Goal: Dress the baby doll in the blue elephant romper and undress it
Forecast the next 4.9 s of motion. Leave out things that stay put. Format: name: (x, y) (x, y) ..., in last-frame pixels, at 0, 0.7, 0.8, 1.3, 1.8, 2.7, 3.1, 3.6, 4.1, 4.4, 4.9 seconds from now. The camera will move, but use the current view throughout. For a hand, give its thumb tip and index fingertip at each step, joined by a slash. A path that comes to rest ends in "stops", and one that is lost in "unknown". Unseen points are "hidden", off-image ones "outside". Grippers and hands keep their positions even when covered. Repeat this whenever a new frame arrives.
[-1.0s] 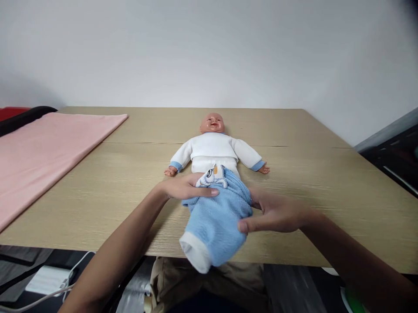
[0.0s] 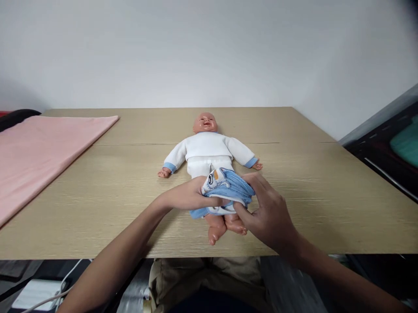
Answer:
blue elephant romper: (227, 191) (236, 210) (236, 210) (234, 208) (231, 206) (229, 200) (227, 193) (222, 194) (211, 178) (208, 172) (209, 171)
left hand: (227, 206)/(226, 202) (224, 210)/(222, 204) (224, 211)/(222, 203) (223, 207)/(230, 190) (219, 206)/(235, 187) (228, 203)/(230, 194) (227, 212)/(224, 201) (205, 200)/(199, 187) (191, 164)/(185, 170) (190, 153)/(184, 156) (194, 149)/(188, 155)
right hand: (238, 200)/(237, 189) (246, 217)/(243, 205) (246, 219)/(242, 203) (233, 221)/(237, 202) (227, 221)/(232, 200) (238, 217)/(243, 200) (243, 203)/(241, 191) (242, 178)/(242, 178) (227, 151)/(230, 154) (224, 149)/(228, 150) (223, 152)/(225, 155)

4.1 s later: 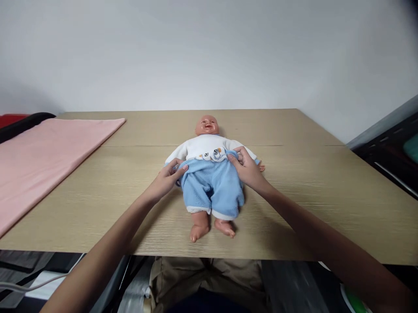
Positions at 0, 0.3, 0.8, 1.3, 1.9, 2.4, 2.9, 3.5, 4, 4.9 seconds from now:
baby doll: (210, 165) (210, 165) (210, 165) (210, 161) (211, 160) (212, 158) (209, 158) (210, 156) (214, 161) (211, 164)
left hand: (191, 166)/(186, 171) (191, 156)/(185, 158) (195, 151)/(189, 157) (189, 162)/(188, 164) (192, 157)/(192, 159) (192, 155)/(187, 160) (191, 148)/(189, 155) (189, 151)/(192, 155) (194, 155)/(196, 159) (184, 148)/(184, 153)
right hand: (227, 154)/(231, 157) (224, 152)/(229, 153) (223, 154)/(226, 157) (231, 167)/(227, 166) (233, 157)/(228, 158) (232, 159)/(235, 164) (222, 150)/(226, 154) (235, 155)/(226, 157) (236, 156)/(233, 160) (237, 153)/(233, 158)

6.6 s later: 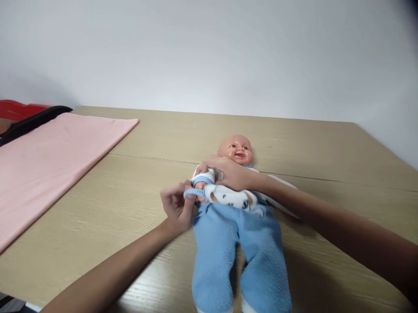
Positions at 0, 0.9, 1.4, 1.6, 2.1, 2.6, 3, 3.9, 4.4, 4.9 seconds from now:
blue elephant romper: (238, 235) (233, 227) (236, 225) (233, 228) (239, 233) (240, 231) (242, 235) (240, 235) stops
baby doll: (236, 211) (234, 203) (235, 203) (232, 204) (238, 207) (239, 207) (240, 207) (237, 207) stops
left hand: (190, 188)/(184, 187) (202, 167)/(195, 167) (208, 164)/(201, 164) (209, 159)/(205, 163) (207, 175)/(209, 169) (194, 191)/(201, 176) (207, 181)/(210, 177) unknown
right hand: (209, 182)/(203, 177) (210, 170)/(208, 165) (215, 162)/(213, 159) (218, 162)/(215, 156) (217, 169)/(218, 165) (222, 168)/(225, 160) (219, 168)/(221, 170) (236, 170)/(242, 178) (291, 209)/(287, 188) (312, 207)/(318, 187)

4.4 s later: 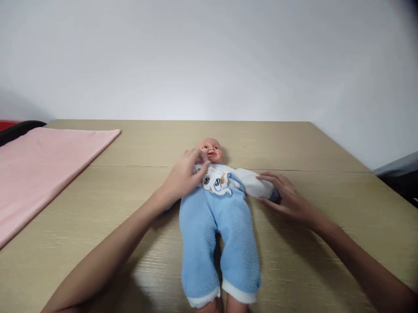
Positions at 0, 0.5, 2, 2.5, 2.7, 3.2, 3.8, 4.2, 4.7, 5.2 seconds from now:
blue elephant romper: (216, 223) (218, 225) (226, 223) (224, 221) (224, 221) (226, 221) (225, 222) (228, 224) (227, 217) (220, 214)
baby doll: (214, 198) (214, 201) (220, 200) (218, 200) (218, 199) (219, 199) (219, 199) (222, 201) (222, 196) (217, 194)
left hand: (208, 162)/(207, 164) (241, 178)/(241, 177) (233, 165)/(234, 164) (229, 166)/(233, 166) (225, 165)/(229, 165) (228, 168)/(226, 164) (191, 195)/(189, 195) (194, 199)/(191, 198) (194, 187)/(193, 188) (194, 181)/(194, 180)
right hand: (260, 197)/(256, 179) (272, 191)/(277, 175) unknown

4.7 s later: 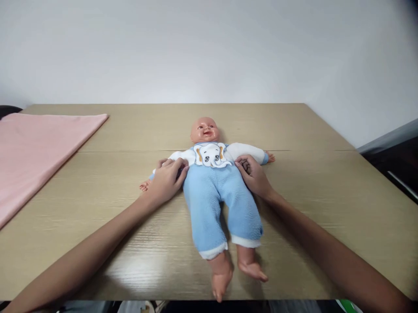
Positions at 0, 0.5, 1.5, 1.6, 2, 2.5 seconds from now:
baby doll: (215, 176) (211, 174) (211, 175) (213, 173) (220, 168) (212, 167)
left hand: (187, 168)/(187, 170) (187, 162)/(187, 161) (256, 149)/(256, 135) (257, 140)/(252, 126) (251, 105)/(240, 103) (202, 131)/(193, 126)
right hand: (235, 163)/(236, 163) (260, 163)/(263, 157) (278, 161)/(280, 155) (273, 161)/(273, 158) (266, 163)/(266, 161) (253, 169)/(252, 168)

